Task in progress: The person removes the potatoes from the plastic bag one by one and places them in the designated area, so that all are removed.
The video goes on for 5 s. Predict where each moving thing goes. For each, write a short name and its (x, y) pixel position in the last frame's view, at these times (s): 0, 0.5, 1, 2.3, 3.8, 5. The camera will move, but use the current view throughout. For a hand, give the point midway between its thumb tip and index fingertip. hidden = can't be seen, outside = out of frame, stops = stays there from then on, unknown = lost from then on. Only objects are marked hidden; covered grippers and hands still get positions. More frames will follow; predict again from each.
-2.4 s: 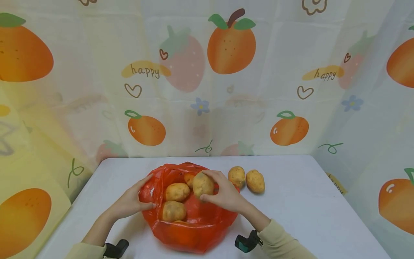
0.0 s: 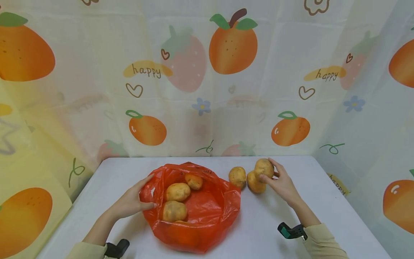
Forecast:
yellow potato: (264, 170) (272, 172) (275, 176) (273, 181) (273, 181) hidden
right hand: (260, 166) (268, 168) (271, 172) (267, 177) (271, 174) (252, 171)

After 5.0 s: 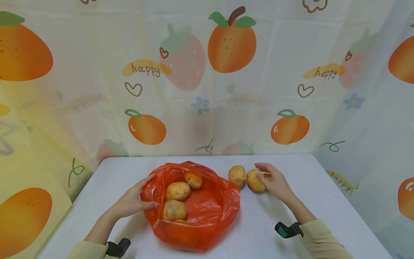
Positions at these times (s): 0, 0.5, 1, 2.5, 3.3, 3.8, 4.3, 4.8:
right hand: (251, 169) (236, 172) (214, 178) (188, 211) (182, 224) (179, 227) stops

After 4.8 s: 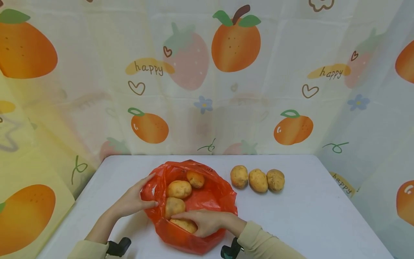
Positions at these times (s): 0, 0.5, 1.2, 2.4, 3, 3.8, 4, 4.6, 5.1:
large oblong yellow potato: (184, 226) (186, 226) (190, 215) (223, 183) (248, 179) (257, 188) (257, 193) (258, 203) (259, 205)
right hand: (178, 225) (179, 225) (185, 212) (221, 181) (246, 179) (255, 187) (255, 191) (255, 198) (256, 200)

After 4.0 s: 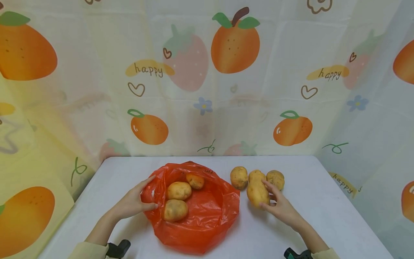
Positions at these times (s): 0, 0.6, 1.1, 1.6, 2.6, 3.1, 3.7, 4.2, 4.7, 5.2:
large oblong yellow potato: (257, 194) (258, 204) stops
right hand: (256, 192) (255, 199) (256, 201) (257, 200) (256, 199) (256, 198) (256, 197) (259, 193) (259, 187) (252, 180)

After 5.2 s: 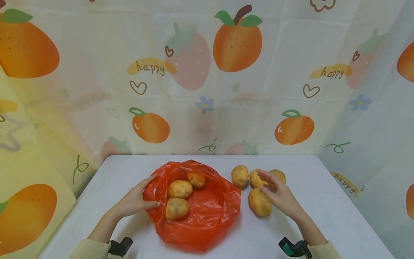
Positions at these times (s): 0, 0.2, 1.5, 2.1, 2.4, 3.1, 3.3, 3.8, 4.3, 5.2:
right hand: (253, 179) (250, 178) (202, 184) (185, 189) (180, 192) (172, 200) (171, 201) (170, 204) stops

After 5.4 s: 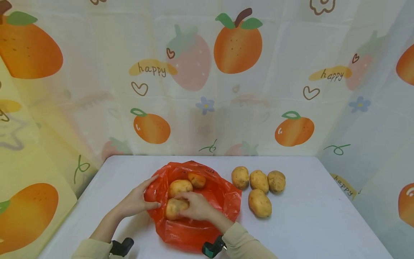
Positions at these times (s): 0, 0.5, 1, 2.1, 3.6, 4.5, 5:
yellow potato with a gray patch: (177, 209) (179, 203) (185, 197) (209, 182) (260, 181) (281, 195) (283, 201)
right hand: (172, 205) (177, 199) (183, 193) (208, 181) (260, 181) (279, 193) (281, 199)

